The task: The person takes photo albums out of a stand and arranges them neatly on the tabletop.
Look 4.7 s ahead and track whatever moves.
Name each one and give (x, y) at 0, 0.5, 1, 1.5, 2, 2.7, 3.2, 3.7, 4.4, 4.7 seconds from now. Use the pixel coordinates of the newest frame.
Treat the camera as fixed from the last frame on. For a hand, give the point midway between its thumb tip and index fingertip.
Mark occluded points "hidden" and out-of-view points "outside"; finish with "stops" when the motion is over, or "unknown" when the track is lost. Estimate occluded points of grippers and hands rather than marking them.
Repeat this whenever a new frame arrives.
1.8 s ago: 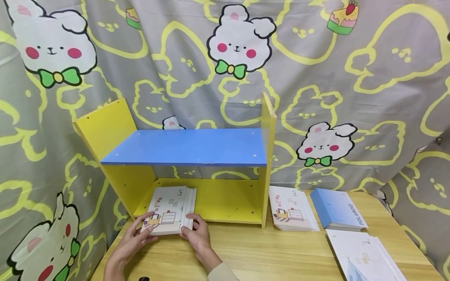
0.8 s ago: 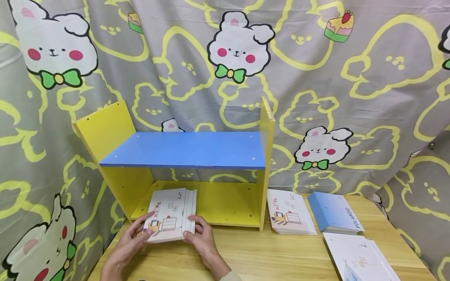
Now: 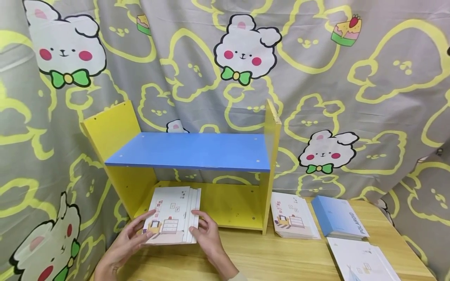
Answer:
stack of white illustrated photo albums: (172, 215) (172, 212) (170, 211) (167, 210) (164, 210) (164, 207) (167, 203) (171, 201) (177, 196) (179, 194)
left hand: (150, 224) (149, 219) (146, 218) (141, 218) (137, 219) (134, 218) (136, 215) (141, 212) (147, 208) (150, 206)
right hand: (190, 222) (191, 220) (191, 219) (189, 219) (187, 219) (188, 218) (192, 214) (197, 211) (204, 207) (205, 206)

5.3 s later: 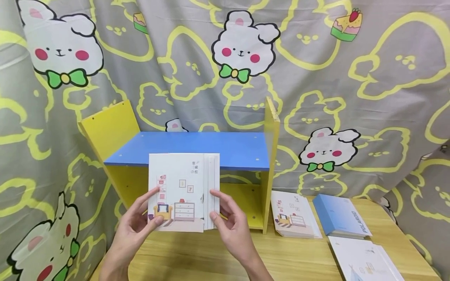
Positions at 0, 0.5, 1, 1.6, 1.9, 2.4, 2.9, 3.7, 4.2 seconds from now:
stack of white illustrated photo albums: (184, 192) (191, 192) (198, 190) (204, 189) (206, 189) (212, 188) (220, 190) (235, 193) (242, 195)
left hand: (157, 204) (165, 205) (173, 203) (179, 202) (181, 202) (188, 203) (196, 205) (212, 207) (219, 209)
right hand: (210, 204) (216, 206) (223, 203) (229, 201) (232, 202) (239, 201) (249, 204) (262, 206) (269, 209)

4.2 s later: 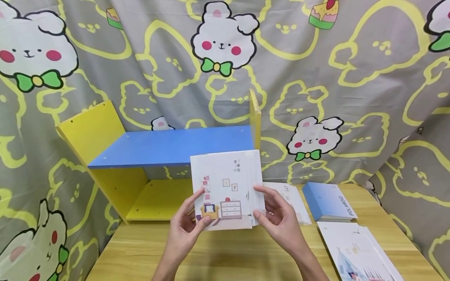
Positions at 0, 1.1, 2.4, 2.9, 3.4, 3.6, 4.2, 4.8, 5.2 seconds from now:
stack of white illustrated photo albums: (228, 190) (237, 194) (256, 195) (261, 196) (269, 196) (273, 196) (283, 197) (286, 199) (289, 201)
left hand: (206, 205) (216, 209) (234, 208) (238, 208) (247, 208) (251, 208) (259, 209) (262, 210) (265, 213)
right hand: (255, 201) (265, 205) (285, 205) (290, 204) (300, 204) (304, 204) (315, 205) (321, 206) (325, 205)

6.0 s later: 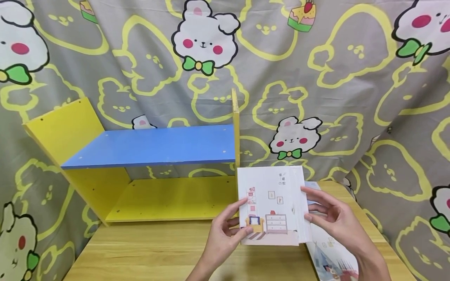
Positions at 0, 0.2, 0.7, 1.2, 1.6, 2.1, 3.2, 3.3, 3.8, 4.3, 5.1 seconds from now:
stack of white illustrated photo albums: (274, 205) (273, 206) (274, 209) (274, 212) (273, 215) (273, 218) (275, 226) (275, 227) (274, 229) (274, 232) (276, 239)
left hand: (251, 215) (251, 215) (252, 218) (252, 221) (251, 223) (250, 226) (252, 234) (252, 235) (252, 236) (251, 238) (251, 243)
right hand: (306, 204) (306, 204) (305, 209) (305, 211) (303, 213) (302, 216) (301, 223) (301, 224) (301, 226) (300, 228) (301, 233)

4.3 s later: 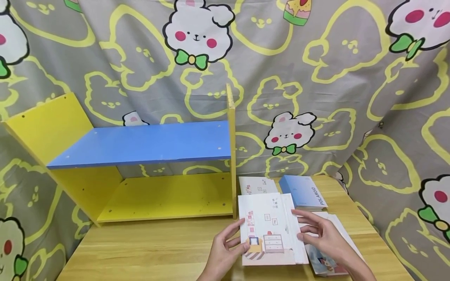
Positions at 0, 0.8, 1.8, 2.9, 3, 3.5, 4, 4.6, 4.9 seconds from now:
stack of white illustrated photo albums: (271, 229) (272, 235) (271, 242) (271, 244) stops
left hand: (248, 235) (248, 239) (248, 248) (249, 250) stops
right hand: (296, 224) (297, 228) (296, 238) (295, 241) stops

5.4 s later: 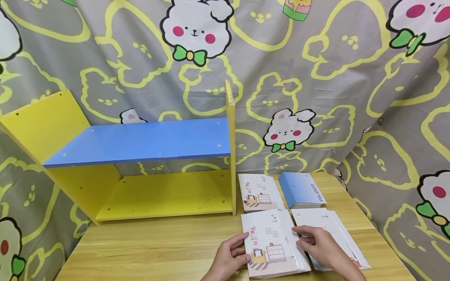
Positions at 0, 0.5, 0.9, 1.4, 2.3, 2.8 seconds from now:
left hand: (252, 250) (251, 250) (251, 250) (253, 249) (242, 238) (224, 229)
right hand: (295, 239) (296, 238) (296, 238) (295, 239) (293, 227) (291, 220)

